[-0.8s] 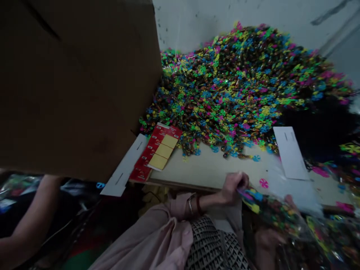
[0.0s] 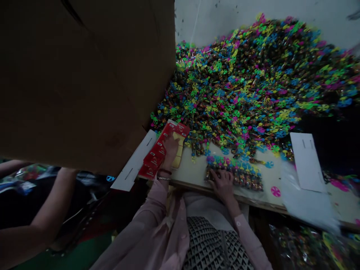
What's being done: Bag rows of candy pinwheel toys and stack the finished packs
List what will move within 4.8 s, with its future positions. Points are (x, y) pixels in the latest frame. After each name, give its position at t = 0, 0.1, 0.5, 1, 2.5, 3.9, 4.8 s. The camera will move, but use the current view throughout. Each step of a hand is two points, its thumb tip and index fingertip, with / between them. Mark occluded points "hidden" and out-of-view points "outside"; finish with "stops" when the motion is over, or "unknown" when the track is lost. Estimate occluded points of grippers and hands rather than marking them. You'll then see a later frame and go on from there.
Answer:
clear bagged pack of pinwheel toys: (235, 174) (235, 175) (249, 174) stops
yellow sticker backing sheet: (178, 149) (179, 151) (220, 188) (229, 191) (248, 196) (265, 225) (288, 227)
red label sticker: (182, 130) (183, 131) (225, 161) (233, 161) (243, 180) (265, 202) (286, 213)
left hand: (179, 138)/(175, 135) (183, 138)/(181, 138) (227, 173)/(226, 170) (234, 175)/(235, 174) (253, 185)/(252, 189) (274, 206)/(273, 213) (304, 223)/(302, 228)
right hand: (211, 179)/(212, 171) (216, 179)/(215, 174) (234, 174)/(229, 166) (241, 180)/(237, 171) (252, 188)/(249, 180) (277, 205)/(271, 202) (302, 227)/(300, 218)

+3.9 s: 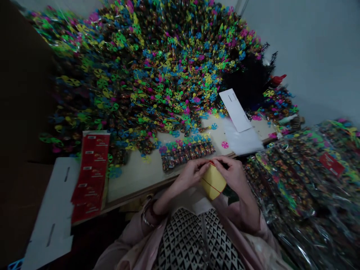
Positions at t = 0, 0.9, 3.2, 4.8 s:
clear bagged pack of pinwheel toys: (187, 152) (187, 152) (187, 152) (202, 146)
yellow sticker backing sheet: (213, 182) (228, 167) (105, 168) (146, 156)
red label sticker: (212, 163) (227, 159) (210, 150) (193, 149)
left hand: (211, 164)/(215, 169) (231, 164)/(233, 167) (97, 157)/(95, 154) (183, 152)/(183, 143)
right hand: (214, 161)/(211, 162) (232, 167)/(228, 162) (212, 161)/(211, 159) (223, 148)/(224, 145)

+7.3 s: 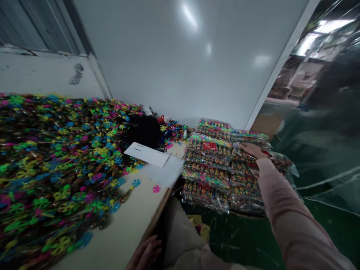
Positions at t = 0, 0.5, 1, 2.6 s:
white slotted cardboard card: (147, 154) (147, 154) (147, 154) (146, 145)

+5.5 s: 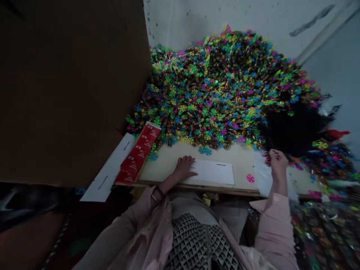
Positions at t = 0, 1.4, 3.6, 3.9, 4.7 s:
white slotted cardboard card: (210, 172) (207, 171) (202, 169) stops
black plastic clip strip: (274, 154) (201, 174) (191, 171) (187, 157) (192, 172)
yellow candy pinwheel toy: hidden hidden (225, 167) (224, 169) (217, 167)
left hand: (197, 173)/(195, 159) (187, 176)/(188, 164) (206, 165)/(204, 167) (204, 156)/(200, 158) (207, 171)/(207, 172)
right hand: (272, 150)/(271, 150) (223, 179)/(215, 172) (224, 171)/(227, 164) (224, 173)/(225, 168) (217, 172)/(217, 164)

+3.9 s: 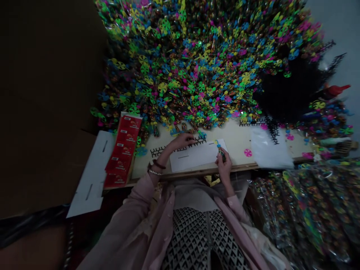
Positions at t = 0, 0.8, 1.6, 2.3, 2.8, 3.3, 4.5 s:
black plastic clip strip: (178, 146) (186, 160) (185, 160) (184, 159) (186, 159) stops
yellow candy pinwheel toy: (220, 151) (213, 151) (213, 153) (211, 153) (209, 153) hidden (214, 152)
blue candy pinwheel toy: hidden hidden hidden hidden (200, 136) (204, 150) (207, 154)
left hand: (197, 142)/(193, 144) (202, 156)/(203, 157) (202, 154)/(202, 156) (191, 157)/(192, 155) (193, 157)/(195, 156) stops
right hand: (220, 155)/(221, 149) (213, 156)/(212, 147) (210, 144)/(203, 143) (207, 161)/(201, 156) (199, 140)/(197, 134) (201, 159)/(202, 150) (228, 121)/(227, 117)

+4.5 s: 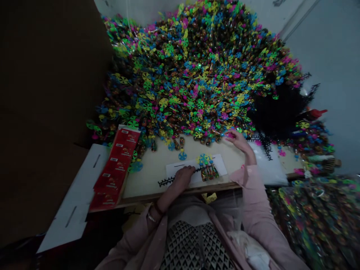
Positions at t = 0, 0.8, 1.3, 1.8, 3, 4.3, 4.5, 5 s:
black plastic clip strip: (186, 175) (186, 173) (195, 173) stops
yellow candy pinwheel toy: (214, 170) (215, 175) (223, 170) (222, 170) (222, 171) stops
blue candy pinwheel toy: (206, 171) (206, 174) (215, 170) hidden hidden hidden hidden hidden
pink candy pinwheel toy: (230, 136) (259, 146) (231, 152) (202, 167) hidden hidden hidden (208, 173)
left hand: (191, 173)/(194, 173) (191, 173)/(190, 174) (199, 172)/(198, 173) (192, 174)/(191, 172) stops
right hand: (226, 138)/(225, 134) (266, 155)/(261, 146) (234, 161)/(232, 153) (206, 174)/(205, 166) (203, 182)/(196, 171) (198, 184)/(197, 169) (204, 174)/(201, 162) (210, 139)/(213, 141)

